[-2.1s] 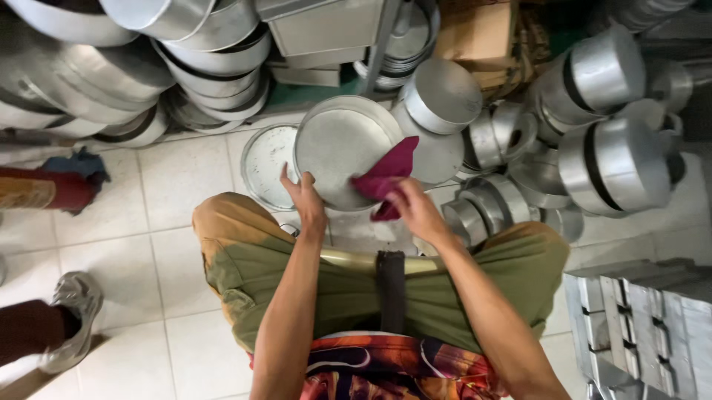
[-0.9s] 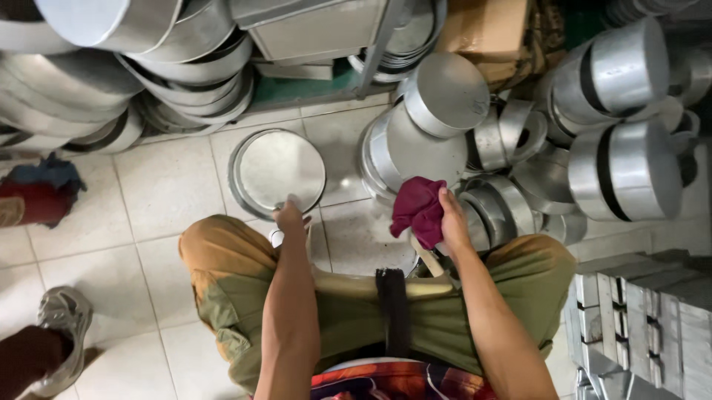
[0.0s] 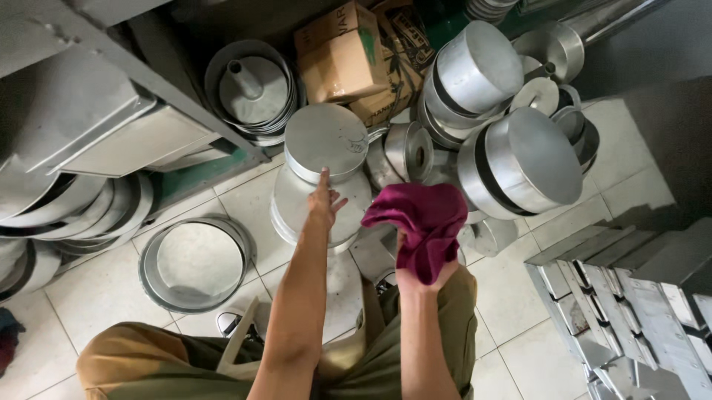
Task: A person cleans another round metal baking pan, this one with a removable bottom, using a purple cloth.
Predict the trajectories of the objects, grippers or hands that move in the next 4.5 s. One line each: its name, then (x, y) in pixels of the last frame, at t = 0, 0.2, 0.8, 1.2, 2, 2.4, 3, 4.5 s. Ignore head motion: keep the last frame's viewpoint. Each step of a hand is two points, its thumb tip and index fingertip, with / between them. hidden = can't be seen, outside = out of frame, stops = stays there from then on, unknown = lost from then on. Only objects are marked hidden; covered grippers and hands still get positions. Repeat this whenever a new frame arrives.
purple cloth: (421, 224) (420, 223) (431, 215) (368, 254) (224, 279) (236, 268) (310, 278) (236, 308)
round metal baking pan with marked bottom: (326, 142) (326, 141) (322, 177) (280, 267) (256, 292) (252, 295) (247, 297) (236, 296)
left hand: (329, 171)/(335, 187) (334, 165)/(337, 180) (306, 222)/(298, 220) (270, 318)/(240, 299) (231, 331)/(211, 299) (255, 328)/(236, 315) (227, 354)/(197, 334) (215, 313)/(222, 321)
right hand: (432, 243)/(421, 231) (426, 243)/(415, 231) (417, 238)/(404, 227) (370, 273)/(352, 270) (206, 343)/(179, 314) (235, 312)/(218, 283) (303, 240)/(297, 240) (223, 332)/(215, 295)

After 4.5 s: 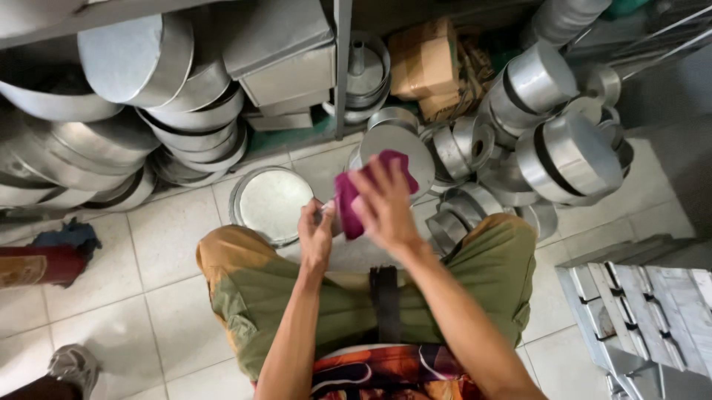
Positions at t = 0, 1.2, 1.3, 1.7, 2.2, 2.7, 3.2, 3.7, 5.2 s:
purple cloth: (367, 191) (382, 184) (371, 184) (379, 185) (369, 189) (350, 203) (415, 190) (364, 174) (417, 189)
round metal baking pan with marked bottom: (337, 211) (353, 208) (345, 207) (349, 207) (346, 218) (339, 211) (369, 201) (340, 218) (373, 205)
left hand: (327, 214)/(328, 224) (323, 209)/(325, 227) (328, 211)/(327, 228) (334, 214)/(327, 231) (335, 221)/(328, 237) (333, 219)/(327, 237) (319, 216)/(330, 201) (333, 213)/(332, 228) (309, 210)/(327, 211)
right hand: (355, 206)/(351, 181) (402, 181)/(389, 162) (383, 194)/(374, 169) (381, 180)/(379, 156) (373, 167)/(377, 164) (358, 194)/(373, 167) (432, 177)/(417, 186) (348, 199)/(373, 167) (403, 164)/(407, 175)

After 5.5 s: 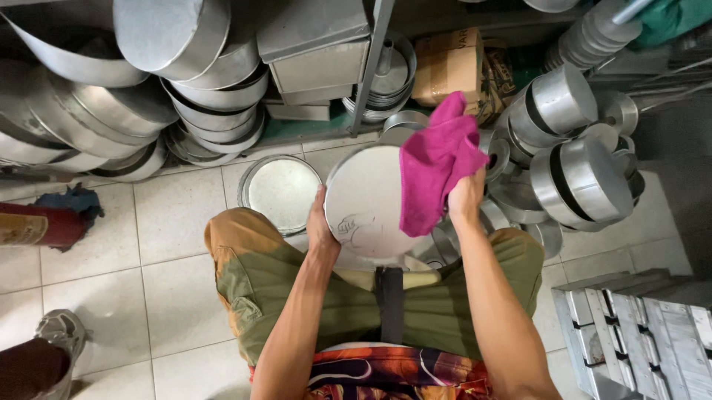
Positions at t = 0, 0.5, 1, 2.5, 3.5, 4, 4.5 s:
purple cloth: (438, 162) (363, 174) (359, 170) (381, 215) (368, 218) (404, 193) (398, 179)
round metal baking pan with marked bottom: (378, 203) (391, 199) (366, 182) (383, 177) (365, 180) (377, 195) (376, 192)
left hand: (324, 190)/(333, 191) (316, 193)/(335, 181) (311, 202)/(331, 191) (336, 205)/(323, 175) (347, 199)/(332, 173) (363, 205)/(350, 176) (349, 203)/(336, 179)
right hand: (455, 156)/(438, 160) (334, 217)/(331, 183) (341, 201)/(341, 170) (378, 245)/(363, 235) (371, 234)/(365, 222) (392, 229)/(391, 211) (395, 212)/(391, 188)

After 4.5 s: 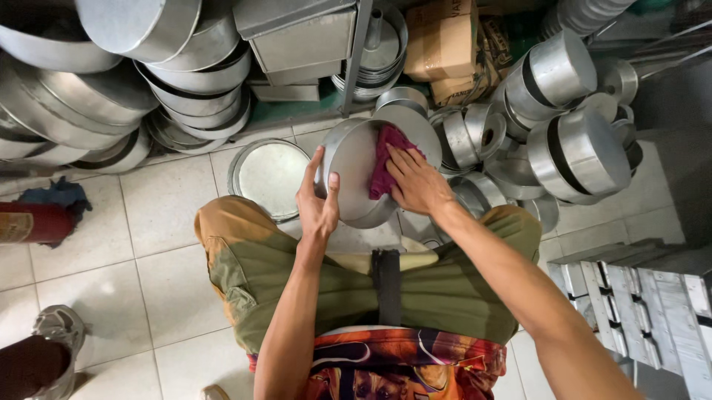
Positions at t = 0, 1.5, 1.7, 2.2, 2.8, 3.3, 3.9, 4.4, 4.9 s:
purple cloth: (388, 159) (475, 123) (457, 148) (410, 133) (357, 184) (389, 140) (383, 183) (380, 159) (408, 180)
round metal baking pan with marked bottom: (365, 173) (324, 169) (345, 171) (360, 171) (375, 175) (370, 185) (349, 179) (343, 182) (344, 162)
left hand: (337, 186)/(323, 161) (293, 180)/(275, 164) (309, 181)/(295, 161) (316, 175)/(313, 159) (323, 174)/(325, 159) (334, 194)/(327, 166) (322, 195)/(313, 158) (322, 191)/(317, 156) (333, 196)/(332, 159)
right hand: (387, 194)/(382, 169) (475, 122)/(482, 123) (483, 125)/(484, 127) (439, 149)/(433, 152) (335, 216)/(334, 202) (375, 169)/(367, 161) (375, 214)/(374, 195) (381, 201)/(380, 186) (444, 165)/(436, 165)

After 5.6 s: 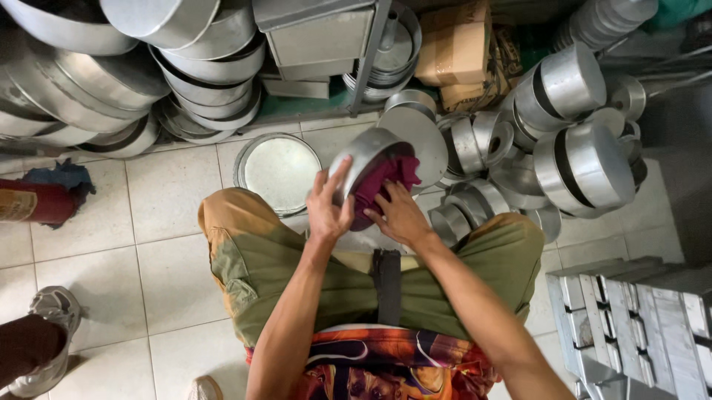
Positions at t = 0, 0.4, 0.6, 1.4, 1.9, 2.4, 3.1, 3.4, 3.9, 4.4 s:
purple cloth: (384, 183) (370, 188) (400, 161) (413, 196) (446, 177) (406, 161) (408, 218) (440, 154) (411, 196) (415, 193)
round metal baking pan with marked bottom: (370, 169) (367, 161) (373, 162) (391, 154) (369, 172) (369, 183) (381, 164) (391, 190) (368, 159) (418, 185)
left hand: (349, 202)/(350, 165) (350, 198)/(348, 164) (358, 201)/(360, 165) (318, 167)/(317, 157) (314, 167)/(320, 181) (320, 176)/(332, 185) (390, 214)/(378, 208) (346, 176)/(330, 164) (341, 197)/(327, 180) (359, 194)/(368, 192)
right hand: (365, 215)/(377, 205) (347, 214)/(341, 203) (375, 205)/(379, 191) (417, 178)/(416, 177) (466, 167)/(462, 171) (379, 176)/(389, 152) (412, 177)/(433, 167) (434, 178)/(439, 176) (419, 192)/(405, 188) (439, 184)/(420, 176)

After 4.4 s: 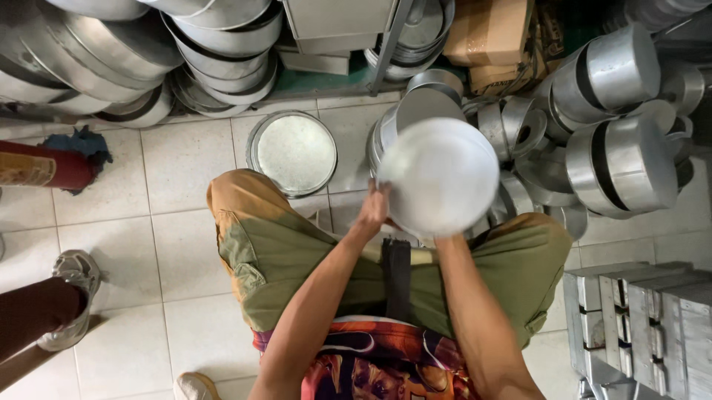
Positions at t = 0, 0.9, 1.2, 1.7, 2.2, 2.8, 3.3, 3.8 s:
purple cloth: (434, 186) (441, 180) (460, 171) (493, 174) (500, 166) (495, 158) (430, 166) (427, 164)
round metal baking pan with marked bottom: (437, 178) (294, 152) stops
larger round metal baking pan: (421, 111) (421, 111) (421, 111) (458, 109) (466, 95) (444, 129) (400, 181) (403, 150)
left hand: (374, 184)/(384, 183) (305, 177)/(307, 187) (359, 172)/(354, 171) (423, 152)/(397, 170) (419, 145)/(397, 161) (394, 188)/(361, 146) (385, 214)/(371, 164) (393, 174)/(386, 178)
right hand: (460, 179)/(440, 168) (475, 181)/(454, 177) (511, 178)/(489, 169) (537, 193)/(517, 180) (546, 187)/(521, 171) (520, 188)/(514, 173) (424, 159)/(436, 127) (422, 151)/(440, 146)

